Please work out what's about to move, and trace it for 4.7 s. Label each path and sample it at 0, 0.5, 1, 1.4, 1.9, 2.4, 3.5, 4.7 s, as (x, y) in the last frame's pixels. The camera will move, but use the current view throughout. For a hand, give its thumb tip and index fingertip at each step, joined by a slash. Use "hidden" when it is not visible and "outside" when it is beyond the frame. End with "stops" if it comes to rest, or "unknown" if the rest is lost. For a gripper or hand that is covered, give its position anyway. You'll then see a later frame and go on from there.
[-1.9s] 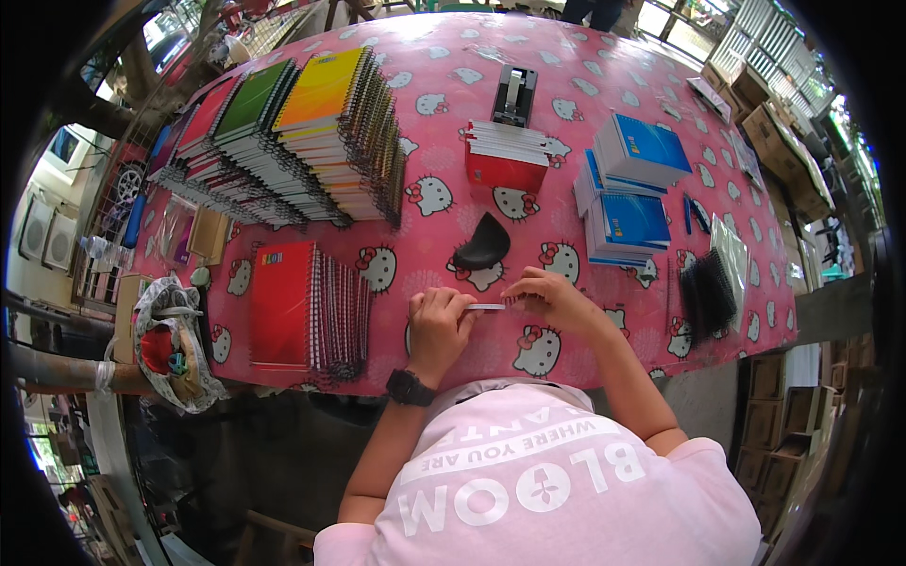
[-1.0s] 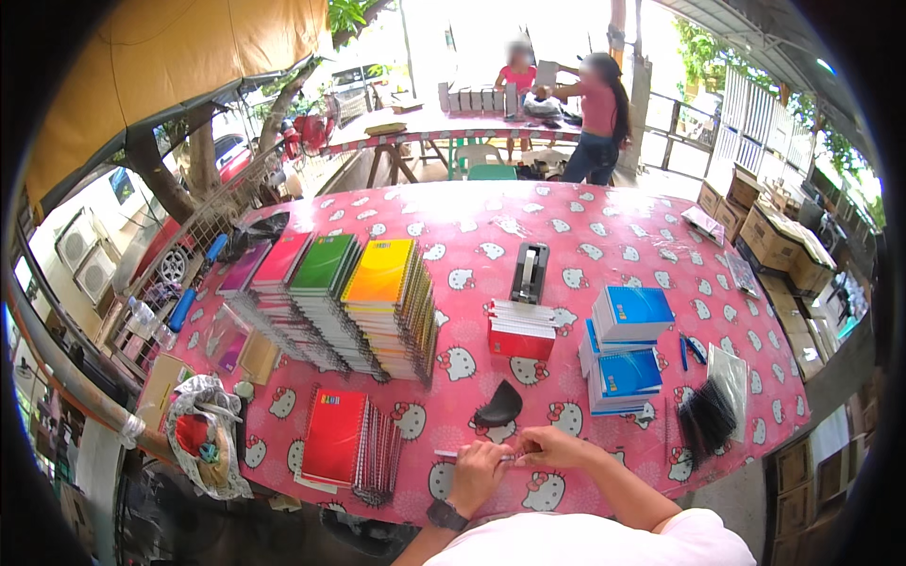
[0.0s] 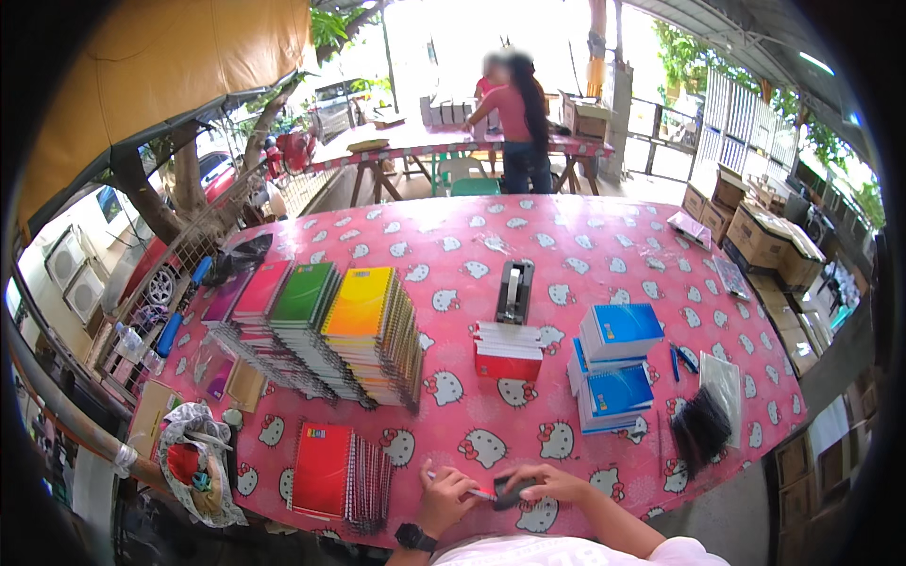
black curved rubber pad: (512, 491) (493, 480) (478, 472) (488, 483) (485, 493) (478, 486) (508, 461) (508, 461)
red notebook: (467, 490) (463, 489) (449, 474) (463, 495) (464, 491) (456, 492) (469, 495) (463, 519)
black spiral coil: (506, 498) (487, 499) (467, 503) (486, 503) (490, 502) (464, 494) (467, 488) (452, 507)
left hand: (482, 497)/(475, 488) (476, 499)/(473, 472) (440, 486)/(437, 471) (456, 495)/(451, 485) (453, 495)/(448, 484) (451, 496)/(451, 485) (457, 490)/(455, 484) (439, 504)/(430, 502)
right hand: (523, 487)/(510, 483) (503, 483)/(498, 478) (485, 483)/(478, 473) (496, 482)/(484, 476) (496, 493)/(485, 484) (486, 489)/(477, 477) (469, 495)/(463, 478) (441, 509)/(448, 491)

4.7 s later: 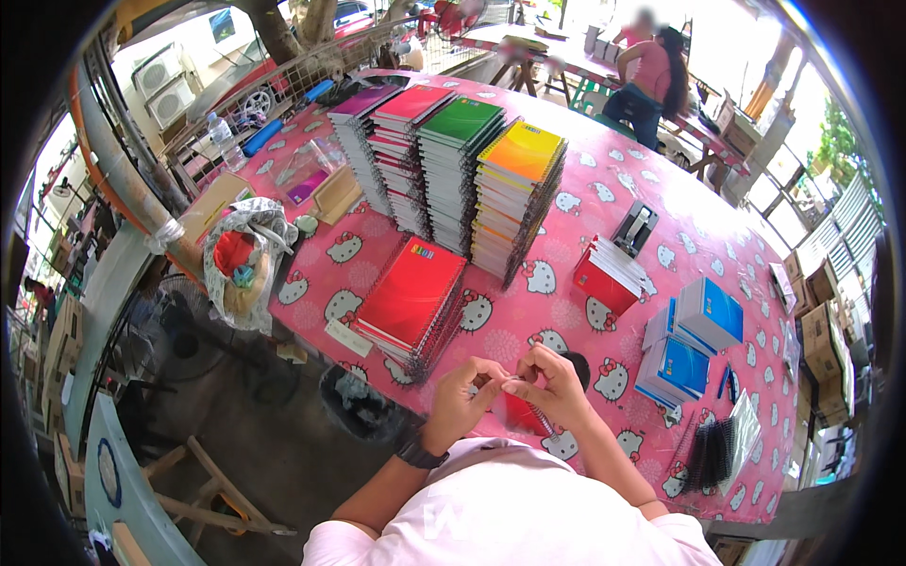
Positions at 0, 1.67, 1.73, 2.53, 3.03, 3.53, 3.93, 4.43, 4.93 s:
black curved rubber pad: (575, 369) (575, 369) (575, 369) (566, 365) (597, 361) (594, 375) stops
red notebook: (521, 406) (406, 290) stops
red notebook: (603, 286) (597, 289) (599, 293) (531, 371) (529, 382) (538, 384) stops
black spiral coil: (524, 388) (383, 274) stops
black spiral coil: hidden hidden hidden hidden hidden (678, 431) (646, 383) (589, 393) (570, 403)
left hand: (504, 380)/(497, 375) (349, 355)/(342, 339) (397, 369)/(390, 349) (522, 379)/(527, 368) (522, 384)/(527, 376) (530, 388)/(535, 381) stops
right hand: (504, 388)/(518, 372) (600, 298)/(606, 290) (604, 299)/(610, 293) (549, 368)/(557, 346) (605, 363)/(613, 352) (676, 427)/(681, 426) (651, 383)/(648, 371) (575, 398)/(581, 379) (568, 407)/(562, 385)

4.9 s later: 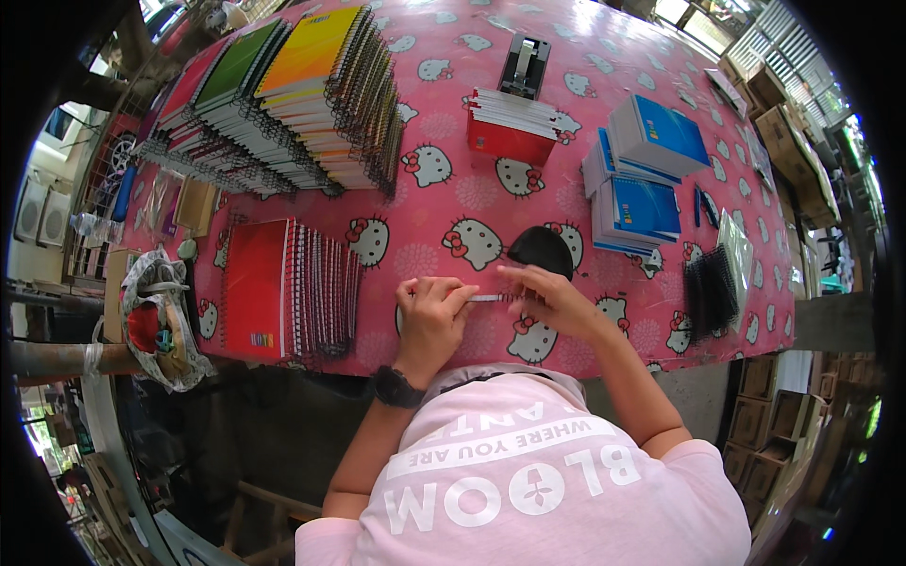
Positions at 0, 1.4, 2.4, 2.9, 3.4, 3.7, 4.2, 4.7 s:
black curved rubber pad: (542, 250) (512, 309) (476, 308) (456, 296) (450, 278) (462, 276) stops
red notebook: (473, 299) (457, 315) (431, 304) (446, 305) (455, 301) (447, 293) (448, 306) (451, 310)
black spiral coil: (521, 299) (496, 323) (445, 313) (474, 313) (464, 308) (450, 290) (437, 281) (444, 282)
left hand: (473, 305)/(474, 287) (462, 324)/(460, 313) (414, 312)/(405, 288) (413, 303)/(409, 283) (414, 302)/(413, 282) (426, 296)/(424, 282) (419, 291)/(415, 280) (425, 293)/(423, 283)
right hand: (521, 303)/(503, 282) (512, 324)/(498, 307) (483, 314)/(467, 305) (456, 307)/(456, 290) (445, 286)/(449, 276) (436, 304)/(439, 271) (437, 296)/(428, 274) (433, 299)/(436, 280)

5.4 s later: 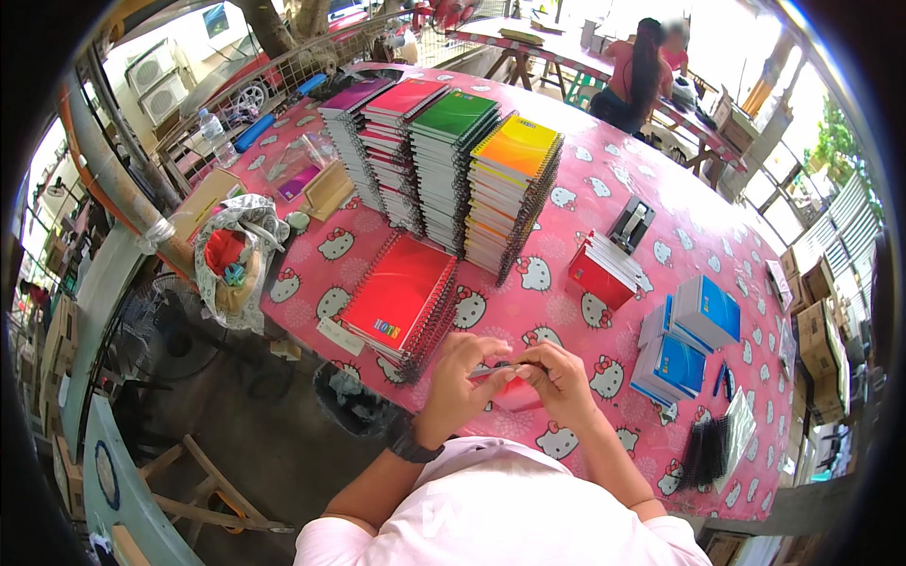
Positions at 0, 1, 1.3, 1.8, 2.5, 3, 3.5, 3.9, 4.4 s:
red notebook: (517, 392) (401, 285) stops
red notebook: (600, 280) (600, 280) (595, 279) (532, 355) (517, 381) (518, 390) (519, 389) (519, 389) (502, 389)
black spiral coil: (510, 368) (431, 300) stops
black spiral coil: hidden hidden hidden hidden (685, 441) (571, 393) (568, 398) (568, 397) (544, 412)
left hand: (510, 370)/(503, 340) (292, 312)/(303, 277) (286, 368)/(286, 321) (527, 368)/(545, 326) (508, 382)/(516, 374) (519, 395)/(523, 385) (516, 395)/(525, 385) (514, 393)/(524, 384) (533, 414)/(538, 397)
right hand: (515, 369)/(519, 359) (465, 270)/(473, 250) (610, 281)/(617, 274) (524, 362)/(529, 342) (678, 434)/(684, 435) (569, 402)/(567, 387) (564, 404)/(560, 392) (563, 401)/(559, 390) (544, 411)/(539, 393)

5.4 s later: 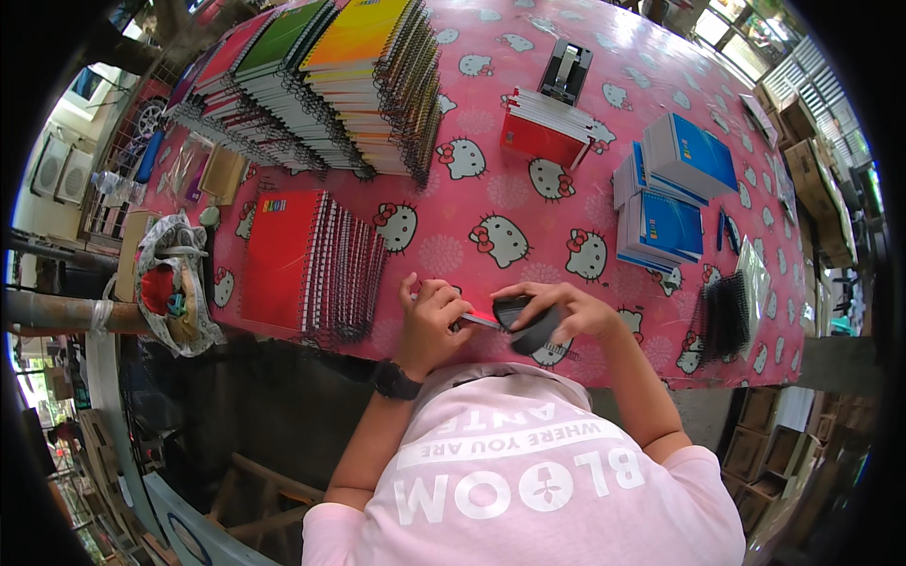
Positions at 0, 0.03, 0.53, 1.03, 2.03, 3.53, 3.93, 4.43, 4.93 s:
black curved rubber pad: (527, 323) (519, 322) (502, 297) (494, 280) (502, 243) stops
red notebook: (471, 316) (472, 316) (462, 314) (460, 307) (467, 290) (273, 253) stops
red notebook: (541, 140) (541, 140) (541, 140) (541, 140) (541, 140) (541, 140) (541, 140) (539, 136) (466, 287)
black spiral coil: (509, 328) (509, 328) (501, 333) (480, 319) (468, 286) (236, 260) (243, 255) stops
left hand: (475, 326)/(468, 312) (475, 327)/(469, 312) (473, 325)/(472, 281) (443, 305)/(424, 272) (450, 292)/(446, 277) (246, 280)/(234, 267) (232, 297)/(218, 277) (406, 395)/(395, 357) (456, 293)/(442, 269)
right hand: (544, 341)/(513, 317) (540, 350)/(511, 327) (518, 329)/(496, 302) (500, 314)/(480, 289) (461, 301)/(456, 266) (313, 192)/(312, 168) (394, 208)/(385, 183) (563, 133)/(563, 127) (503, 285)/(502, 278)

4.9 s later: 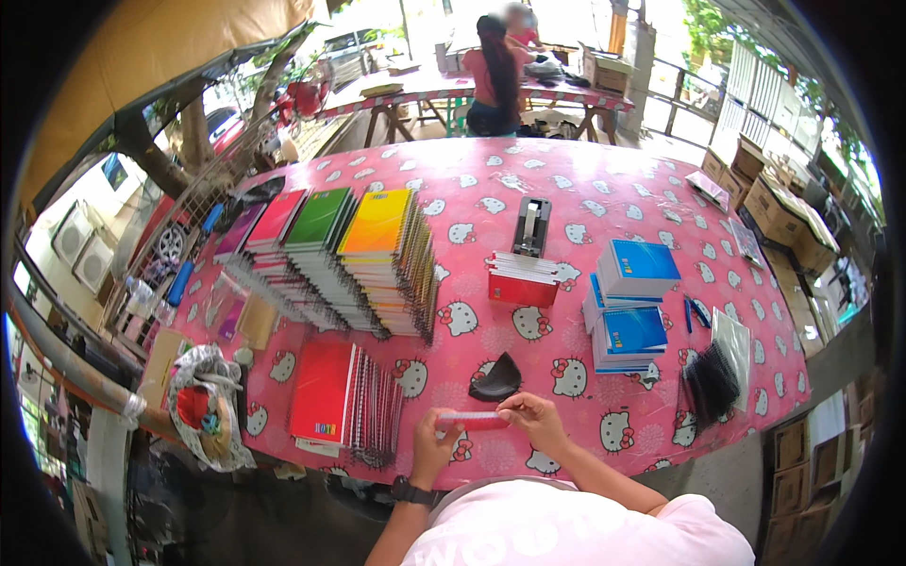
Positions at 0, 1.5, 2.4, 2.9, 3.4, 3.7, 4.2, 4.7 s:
left hand: (464, 427)/(450, 408) (486, 427)/(487, 418) (487, 429)/(487, 418) (498, 431)/(489, 418) (504, 427)/(490, 415) (499, 432)/(491, 421) (509, 433)/(505, 422) (515, 439)/(508, 426)
right hand: (500, 413)/(499, 408) (717, 339)/(724, 322) (520, 418)/(514, 417) (522, 430)/(518, 417) (526, 426)/(523, 417) (525, 424)/(526, 417) (517, 428)/(523, 421) (490, 403)/(495, 365)

